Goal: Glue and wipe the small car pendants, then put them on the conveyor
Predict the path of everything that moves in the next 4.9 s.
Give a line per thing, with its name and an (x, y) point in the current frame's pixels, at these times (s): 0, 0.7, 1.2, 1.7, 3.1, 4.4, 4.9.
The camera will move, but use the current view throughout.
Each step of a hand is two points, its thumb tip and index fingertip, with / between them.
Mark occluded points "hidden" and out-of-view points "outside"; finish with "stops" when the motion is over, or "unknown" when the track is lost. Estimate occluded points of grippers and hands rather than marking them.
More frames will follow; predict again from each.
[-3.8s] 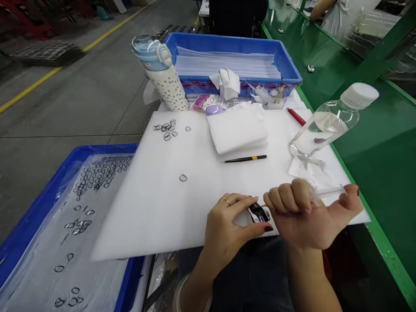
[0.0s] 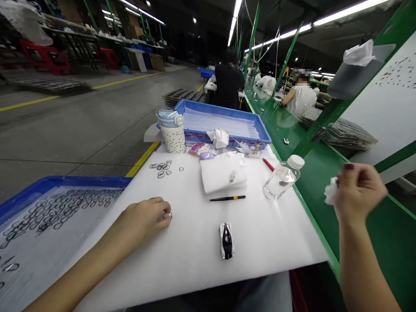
white wiping cloth: (332, 192) (289, 185) (326, 172) hidden (223, 248) (243, 255) (217, 252)
clear plastic bottle with white cap: (283, 178) (298, 172) (295, 180) (281, 175) stops
small dark oval ring: (168, 215) hidden hidden (213, 243) (214, 249) (213, 248) (209, 255)
right hand: (346, 165)/(342, 174) (303, 169)/(301, 166) (311, 172)/(316, 171) unknown

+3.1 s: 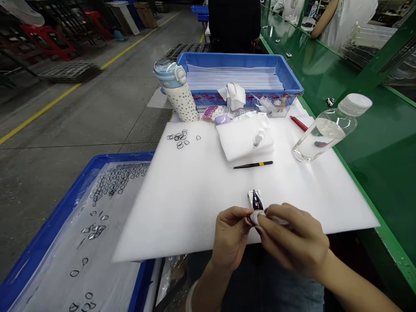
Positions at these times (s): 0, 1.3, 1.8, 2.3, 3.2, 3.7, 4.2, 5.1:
white wiping cloth: (257, 217) (296, 221) (260, 219) (270, 222) (284, 205) (278, 205) (275, 203) (275, 202)
left hand: (253, 221)/(248, 215) (247, 220)/(245, 213) (252, 220)/(245, 213) (257, 221)/(251, 215) (251, 215)/(259, 208) (257, 214)/(260, 204) (253, 211)/(256, 199) (251, 209)/(256, 197)
right hand: (262, 228)/(251, 224) (282, 212)/(273, 206) (256, 228)/(246, 226) (271, 234)/(264, 237) (270, 204)/(266, 206) (267, 208)/(262, 207) (266, 206)/(263, 208) (265, 206)/(266, 210)

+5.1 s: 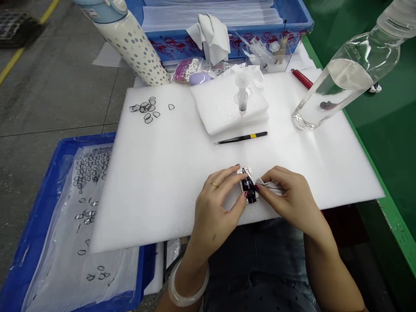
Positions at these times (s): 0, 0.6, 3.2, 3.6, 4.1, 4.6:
black and white car pendant: hidden hidden (408, 111) (242, 179) (251, 193) (253, 200)
clear glue syringe: (242, 94) (242, 94) (242, 94) (242, 94) (248, 92) (280, 164)
white wiping cloth: (268, 185) (269, 186) (297, 136) stops
left hand: (242, 189)/(248, 175) (241, 190)/(247, 175) (241, 188)/(248, 177) (236, 194)/(247, 163) (257, 214)/(263, 181) (255, 212)/(253, 181)
right hand: (258, 185)/(260, 189) (257, 185)/(258, 191) (391, 117)/(413, 93) (256, 146)/(241, 140) (222, 93)/(232, 114) (280, 164)/(272, 174)

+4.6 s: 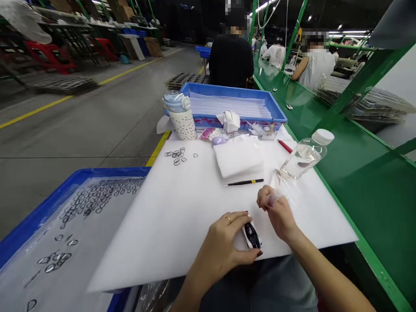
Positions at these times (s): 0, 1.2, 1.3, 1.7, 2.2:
black and white car pendant: (252, 235) (248, 226) stops
clear glue syringe: (272, 200) (286, 208) (286, 209) (286, 212) (282, 215)
left hand: (254, 247)/(252, 217) (248, 233)/(251, 225) stops
right hand: (273, 198)/(268, 207) (303, 189)/(283, 220) (302, 191)/(283, 222) (306, 194)/(283, 225) (293, 199)/(278, 229)

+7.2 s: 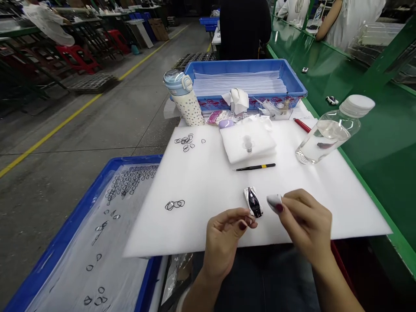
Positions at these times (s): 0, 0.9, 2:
white wiping cloth: (275, 202) (264, 195) (264, 195)
left hand: (247, 219)/(249, 213) (248, 205)/(250, 191) (247, 205)/(250, 189)
right hand: (278, 202)/(270, 203) (260, 200)/(259, 200) (258, 200)/(259, 197)

